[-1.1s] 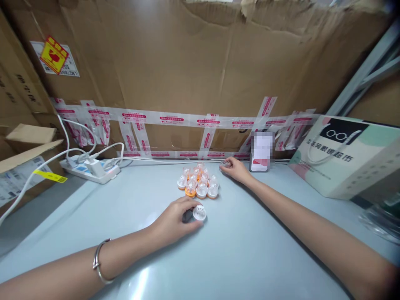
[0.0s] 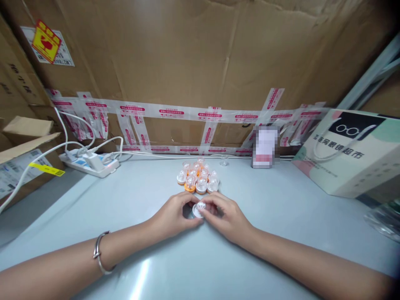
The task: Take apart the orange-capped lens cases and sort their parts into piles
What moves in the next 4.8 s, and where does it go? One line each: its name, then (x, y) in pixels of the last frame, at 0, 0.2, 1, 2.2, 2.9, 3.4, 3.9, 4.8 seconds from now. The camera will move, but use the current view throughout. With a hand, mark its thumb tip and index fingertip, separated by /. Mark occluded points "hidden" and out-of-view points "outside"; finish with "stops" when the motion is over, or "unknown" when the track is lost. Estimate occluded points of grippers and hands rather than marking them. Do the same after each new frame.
small white perforated insert: (201, 206) (202, 200) (197, 180) (202, 194) (204, 199) (204, 203) (208, 187) (221, 197)
small white perforated insert: hidden hidden hidden hidden hidden hidden (193, 184) (180, 171)
left hand: (201, 218)/(203, 208) (200, 220)/(200, 209) (195, 186)/(195, 178) (199, 199)/(200, 196) (197, 201)/(202, 203) (196, 203)/(198, 207) (194, 192)/(194, 185) (181, 173)/(183, 171)
right hand: (203, 207)/(201, 203) (204, 202)/(202, 198) (200, 185)/(201, 179) (203, 204)/(198, 193) (204, 200)/(196, 196) (201, 205)/(196, 200) (207, 186)/(206, 189) (222, 198)/(225, 196)

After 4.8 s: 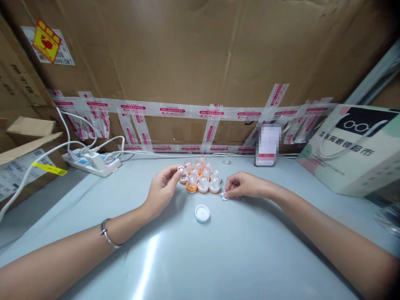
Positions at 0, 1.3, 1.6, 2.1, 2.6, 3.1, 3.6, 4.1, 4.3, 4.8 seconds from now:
cluster of orange lens cases: (201, 178) (163, 169) (148, 166) (156, 166) stops
small white perforated insert: (224, 197) hidden hidden (223, 192) (214, 184) (205, 176) stops
small white perforated insert: (182, 170) (147, 155) (134, 153) (146, 150) (185, 174) (200, 178) (203, 189) (203, 192) (197, 184) (198, 179)
small white perforated insert: hidden hidden hidden hidden hidden hidden hidden (206, 185) (215, 176) (215, 177)
left hand: (183, 172)/(185, 169) (151, 152)/(152, 156) (138, 150)/(140, 155) (148, 153)/(152, 149) (185, 178)/(188, 175) (202, 181)/(199, 179) (200, 191)/(202, 193) (195, 193)/(201, 196) (197, 186)/(198, 187) (198, 184)/(199, 185)
right hand: (225, 198)/(228, 195) (158, 182)/(161, 155) (144, 180)/(149, 151) (219, 176)/(220, 175) (207, 179)/(205, 181) (208, 174)/(205, 177) (205, 187)/(202, 189) (206, 178)/(206, 186) (214, 172)/(214, 177) (208, 179)/(205, 174)

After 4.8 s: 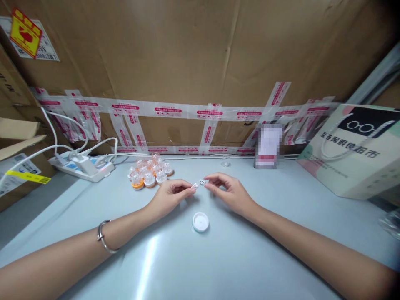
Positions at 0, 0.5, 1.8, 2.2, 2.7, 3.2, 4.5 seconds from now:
white round inner tray: (200, 221) (200, 221) (200, 221) (200, 221) (200, 221) (201, 214) (196, 166)
small white perforated insert: (202, 182) (214, 183) stops
small white perforated insert: (196, 186) hidden hidden hidden (208, 181) stops
small white perforated insert: (214, 182) (214, 183) (239, 177) (229, 178) stops
left hand: (195, 191)/(196, 192) (194, 186)/(195, 187) (214, 187)/(218, 182) (215, 186)/(220, 185) (199, 227)/(204, 205) (202, 226)/(202, 211) (200, 245)/(205, 225)
right hand: (206, 185)/(203, 180) (209, 183)/(210, 184) (238, 178)/(240, 178) (229, 179)/(233, 179) (218, 198)/(218, 197) (199, 226)/(202, 211) (195, 171)/(196, 167)

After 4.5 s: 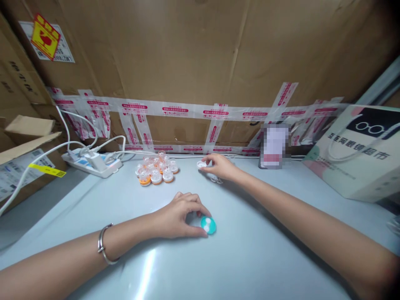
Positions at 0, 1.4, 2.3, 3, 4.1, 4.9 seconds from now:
teal round case base: (208, 225) (208, 214) (208, 210) (207, 211) (206, 216) (207, 217)
tiny white disc: (206, 228) (204, 214) hidden hidden (187, 189) (187, 189)
tiny white disc: (208, 221) (210, 213) (209, 209) (209, 211) hidden (192, 189)
left hand: (208, 238)/(212, 220) (205, 222)/(207, 197) (200, 212)/(201, 213) (187, 190)/(186, 191) (211, 224)/(208, 215) (210, 224)/(208, 214)
right hand: (201, 169)/(201, 165) (212, 222)/(205, 210) (209, 218)/(204, 208) (211, 219)/(206, 208) (215, 216)/(214, 220) (193, 189)/(190, 191)

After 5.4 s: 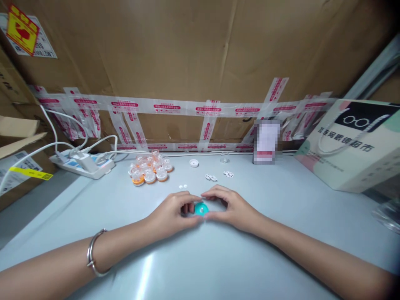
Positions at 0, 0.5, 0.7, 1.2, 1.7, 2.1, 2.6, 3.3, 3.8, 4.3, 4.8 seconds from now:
white round inner tray: (194, 163) (194, 163) (194, 163) (194, 163) (194, 163) (194, 163) (194, 163) (194, 163) (194, 163) (203, 163) (205, 163)
teal round case base: (201, 209) (208, 210) (209, 209) (207, 210) (204, 210) (204, 210) (215, 181) (195, 193) (182, 180) (187, 165) (184, 166)
left hand: (201, 217)/(205, 205) (205, 208)/(201, 210) (204, 209)/(197, 214) (204, 211)/(198, 215) unknown
right hand: (208, 220)/(203, 200) (204, 218)/(202, 210) (205, 216)/(203, 210) (206, 215)/(205, 212) (206, 218)/(200, 206) (208, 220)/(201, 206) (216, 187)/(211, 176) (199, 201)/(192, 186) (196, 173)/(196, 167) (204, 164)/(203, 166) (219, 166)/(212, 166)

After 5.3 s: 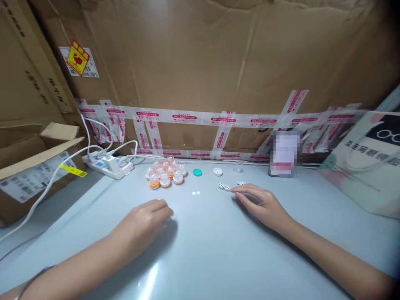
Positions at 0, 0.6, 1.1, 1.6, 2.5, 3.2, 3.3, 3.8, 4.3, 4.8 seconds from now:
round lens case with white insert: hidden hidden (178, 178) (178, 178) (227, 223) (221, 224) stops
clear dome cap: hidden hidden hidden hidden (230, 216) (224, 219) (225, 219) (261, 169) (252, 171) (253, 173)
left hand: (164, 214)/(170, 218) (153, 205)/(156, 203) (155, 186)/(156, 179) (156, 185)/(156, 162) (219, 253)/(218, 220) (224, 235)/(222, 227) (223, 234)/(222, 227) (226, 239)/(225, 223) stops
right hand: (239, 195)/(231, 194) (238, 194)/(232, 193) (241, 193)/(234, 193) (194, 184)/(192, 177) (222, 227)/(228, 217) (217, 228)/(224, 223) (218, 227)/(223, 222) (253, 170)/(257, 165) (251, 165)/(257, 155) (221, 228)/(218, 223)

